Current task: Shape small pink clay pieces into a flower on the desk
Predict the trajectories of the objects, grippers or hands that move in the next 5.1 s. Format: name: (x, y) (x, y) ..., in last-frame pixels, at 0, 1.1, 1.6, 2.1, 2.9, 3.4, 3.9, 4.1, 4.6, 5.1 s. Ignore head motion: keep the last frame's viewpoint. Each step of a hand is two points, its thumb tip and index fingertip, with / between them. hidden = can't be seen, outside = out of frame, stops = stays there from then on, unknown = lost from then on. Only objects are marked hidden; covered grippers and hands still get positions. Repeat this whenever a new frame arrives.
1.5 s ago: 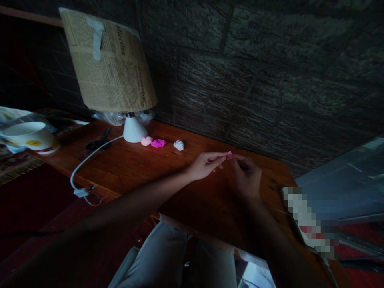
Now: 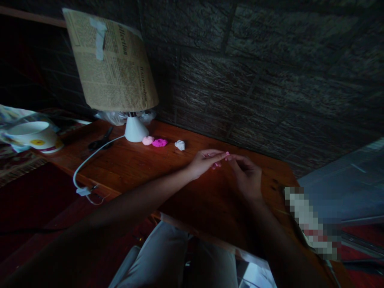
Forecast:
small pink clay flower bud: (227, 155) (228, 154) (228, 156) (230, 155) (226, 157) (226, 158) (226, 159) (224, 168) (228, 172) (228, 172)
pink clay lump: (218, 165) (218, 165) (218, 165) (218, 165) (218, 165) (218, 165) (218, 165) (219, 165) (227, 161) (229, 161)
left hand: (228, 155)/(228, 157) (230, 159)/(230, 155) (230, 158)/(231, 156) (230, 165)/(233, 156) (228, 154)/(225, 158) (224, 156)/(225, 159) (217, 160)/(219, 155) (217, 169)/(218, 165) (220, 163)/(221, 159) (223, 165)/(225, 160)
right hand: (228, 159)/(226, 157) (228, 159)/(228, 156) (228, 160)/(227, 154) (229, 159)/(228, 154) (225, 160)/(225, 156) (224, 161)/(224, 157) (225, 162)/(225, 159) (223, 171)/(221, 171) (227, 165)/(223, 164) (226, 163)/(221, 164)

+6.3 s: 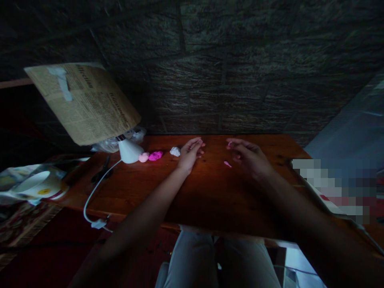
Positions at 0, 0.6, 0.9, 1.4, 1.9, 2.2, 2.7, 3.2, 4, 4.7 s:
tiny pink clay petal: (229, 145) (221, 149) (220, 149) (221, 152) (221, 152) (225, 148) (226, 147) (224, 150) (220, 152) (220, 153)
left hand: (203, 142)/(203, 140) (216, 152)/(217, 146) (219, 153)/(221, 151) (219, 155)/(222, 155) (214, 151)/(217, 151) (200, 147)/(203, 147) (208, 158)/(211, 159) (211, 157)/(210, 158) (217, 153)/(219, 148) (217, 154)/(220, 154)
right hand: (230, 145)/(227, 142) (224, 151)/(220, 146) (222, 153)/(219, 147) (221, 154)/(220, 150) (218, 153)/(222, 152) (223, 152)/(223, 149) (225, 149)/(223, 146) (222, 150)/(220, 150) (222, 149)/(220, 155) (218, 154)/(217, 155)

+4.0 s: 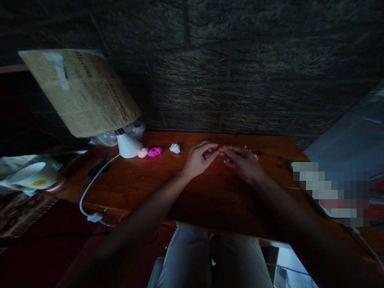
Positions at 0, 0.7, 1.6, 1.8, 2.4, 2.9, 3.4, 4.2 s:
pink clay lump: (206, 155) (206, 155) (209, 155) (212, 153) (215, 155) (217, 156) (218, 159) (226, 162)
left hand: (218, 152)/(219, 147) (218, 153)/(220, 153) (210, 157)/(213, 156) (213, 157)/(216, 152) (219, 159)/(220, 155) (219, 159)/(221, 157) (217, 157)/(219, 156) (214, 151)/(218, 149)
right hand: (223, 148)/(220, 153) (219, 153)/(218, 153) (220, 158)/(217, 159) (222, 158)/(218, 158) (220, 158)/(217, 158) (221, 158)/(219, 159) (221, 160)/(218, 161) (222, 153)/(221, 155)

